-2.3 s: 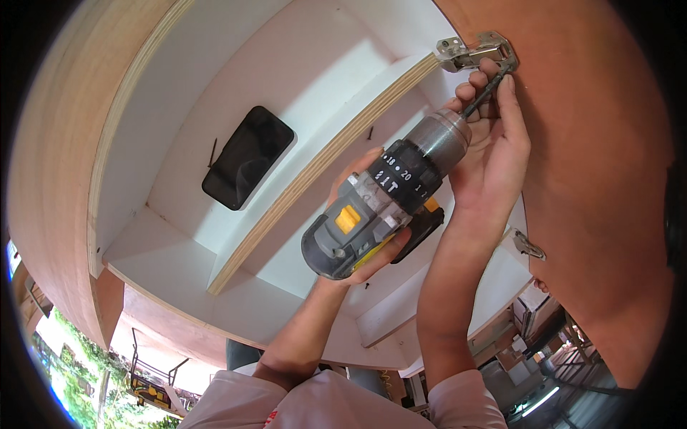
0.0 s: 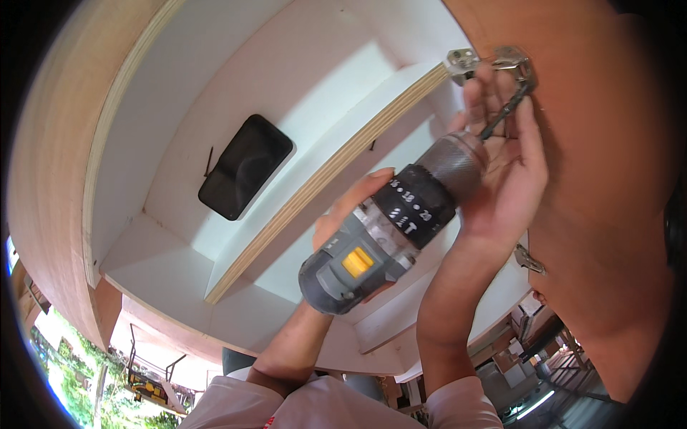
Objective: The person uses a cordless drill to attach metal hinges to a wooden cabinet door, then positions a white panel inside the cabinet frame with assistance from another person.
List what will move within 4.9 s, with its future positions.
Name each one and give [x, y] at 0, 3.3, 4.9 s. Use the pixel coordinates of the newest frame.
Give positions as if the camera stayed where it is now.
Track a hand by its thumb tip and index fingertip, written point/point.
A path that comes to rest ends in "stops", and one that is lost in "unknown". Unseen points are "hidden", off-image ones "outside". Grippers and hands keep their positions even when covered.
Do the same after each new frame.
grey and yellow cordless drill: [386, 227] [395, 209] [400, 206]
left hand: [403, 250]/[374, 181] [420, 238]/[399, 164] [418, 229]/[400, 166]

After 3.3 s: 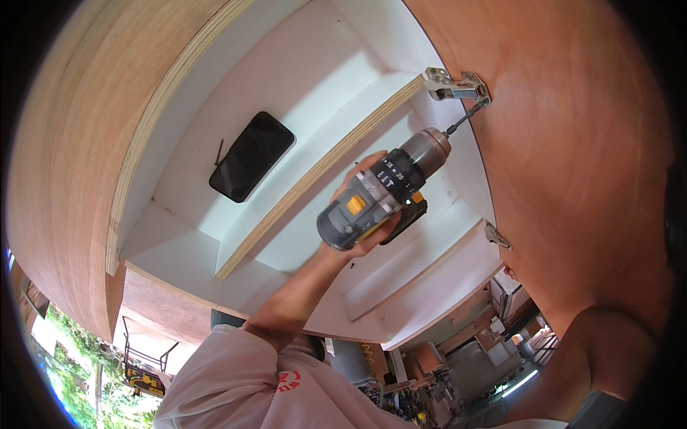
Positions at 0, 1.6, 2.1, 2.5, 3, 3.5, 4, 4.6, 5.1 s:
grey and yellow cordless drill: [378, 193] [381, 190] [384, 170] [285, 252] [253, 278] [264, 283] [286, 277] [297, 259] [304, 226]
small dark screw: hidden hidden hidden [363, 172] [363, 172] [371, 178] [391, 208] [431, 168] [435, 125]
left hand: [398, 216]/[382, 157] [396, 209]/[382, 158] [401, 194]/[403, 178] [313, 274]/[312, 248] [262, 289]/[236, 247] [278, 319]/[245, 255] [304, 298]/[276, 247] [312, 289]/[289, 222] [323, 256]/[298, 190]

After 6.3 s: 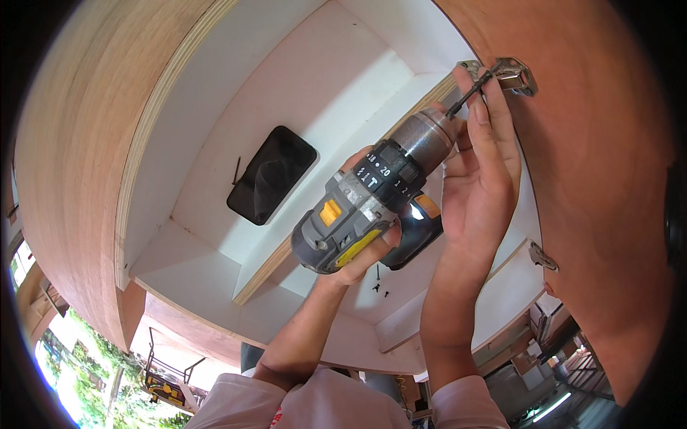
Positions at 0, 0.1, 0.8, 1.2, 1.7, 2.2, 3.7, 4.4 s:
left hand: [395, 234]/[371, 165] [395, 231]/[388, 192] [393, 233]/[372, 155] [395, 234]/[373, 158] [395, 235]/[372, 158] [394, 236]/[371, 159] [396, 243]/[373, 172] [392, 241]/[376, 174]
right hand: [485, 107]/[482, 76] [484, 106]/[480, 76] [487, 108]/[482, 73] [489, 107]/[482, 77] [490, 112]/[483, 76] [490, 112]/[482, 78] [496, 111]/[482, 80] [452, 115]/[439, 114]

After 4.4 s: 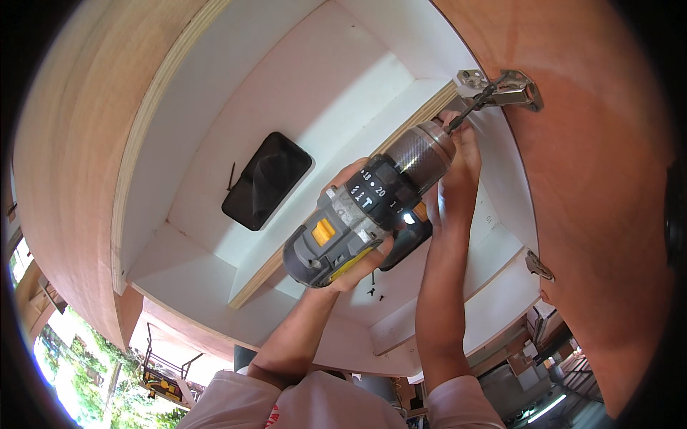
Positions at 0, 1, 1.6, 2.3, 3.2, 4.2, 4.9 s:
grey and yellow cordless drill: [362, 210] [380, 200] [385, 196] [344, 192] [282, 310] [271, 307] [426, 336]
small dark screw: hidden hidden hidden hidden [380, 143] [418, 226] [510, 297]
left hand: [386, 244]/[372, 176] [404, 239]/[407, 204] [410, 233]/[414, 203] [368, 244]/[373, 204] [276, 307]/[283, 296] [292, 326]/[263, 279] [416, 343]/[437, 323]
right hand: [450, 118]/[438, 116] [414, 112]/[413, 118] [413, 114]/[415, 122] [411, 115]/[409, 115] [382, 179]/[391, 177] [415, 227]/[409, 220] [513, 294]/[512, 285]

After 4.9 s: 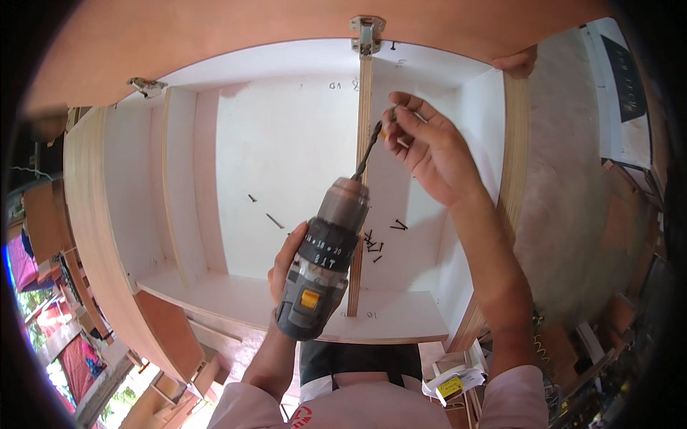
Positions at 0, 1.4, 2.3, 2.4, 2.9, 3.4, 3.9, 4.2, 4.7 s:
grey and yellow cordless drill: [324, 257] [363, 177] [371, 170] stops
small dark screw: [393, 114] [379, 31] [377, 31] [378, 28] [378, 26] stops
left hand: [340, 277]/[295, 226] [358, 191]/[345, 140] [367, 181]/[356, 136] [368, 181]/[357, 135] [375, 182]/[359, 134] unknown
right hand: [403, 107]/[393, 102] [389, 39]/[373, 41] [385, 35]/[369, 42] [385, 33]/[369, 41] [384, 30]/[368, 37] [386, 31]/[369, 36] [387, 29]/[369, 30] [387, 33]/[365, 38] [391, 31]/[370, 35]

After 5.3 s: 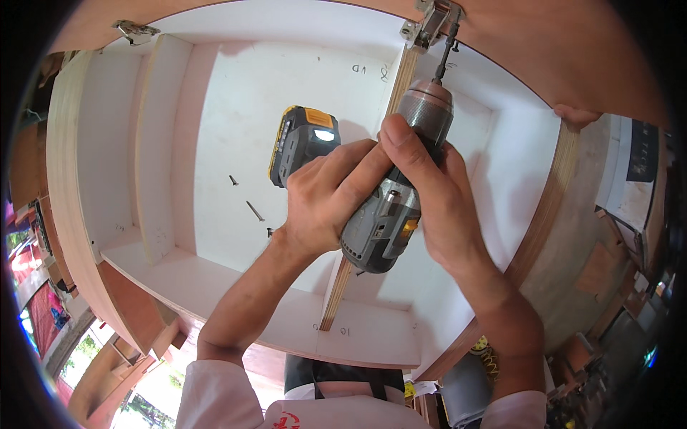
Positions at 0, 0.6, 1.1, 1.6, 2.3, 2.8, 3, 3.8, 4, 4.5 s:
grey and yellow cordless drill: [397, 184] [402, 185] [401, 183] [404, 176] [407, 169] [405, 167] [401, 166] [316, 228] [319, 235] [325, 239]
small dark screw: hidden hidden hidden hidden hidden hidden hidden hidden [434, 97] [393, 85]
left hand: [385, 189]/[395, 138] [391, 189]/[403, 133] [395, 192]/[404, 133] [398, 185]/[405, 125] [400, 181]/[404, 121] [400, 175]/[400, 115] [396, 177]/[394, 111] [326, 250]/[294, 186] [329, 259]/[304, 194] [301, 228]/[316, 216]
right hand: [394, 117]/[381, 140] [411, 101]/[389, 126] [406, 104]/[385, 125] [407, 99]/[389, 117] [405, 88]/[384, 107] [404, 82]/[390, 109] [406, 80]/[386, 115] [428, 109]/[425, 105] [440, 99]/[426, 91] [399, 88]/[383, 84]

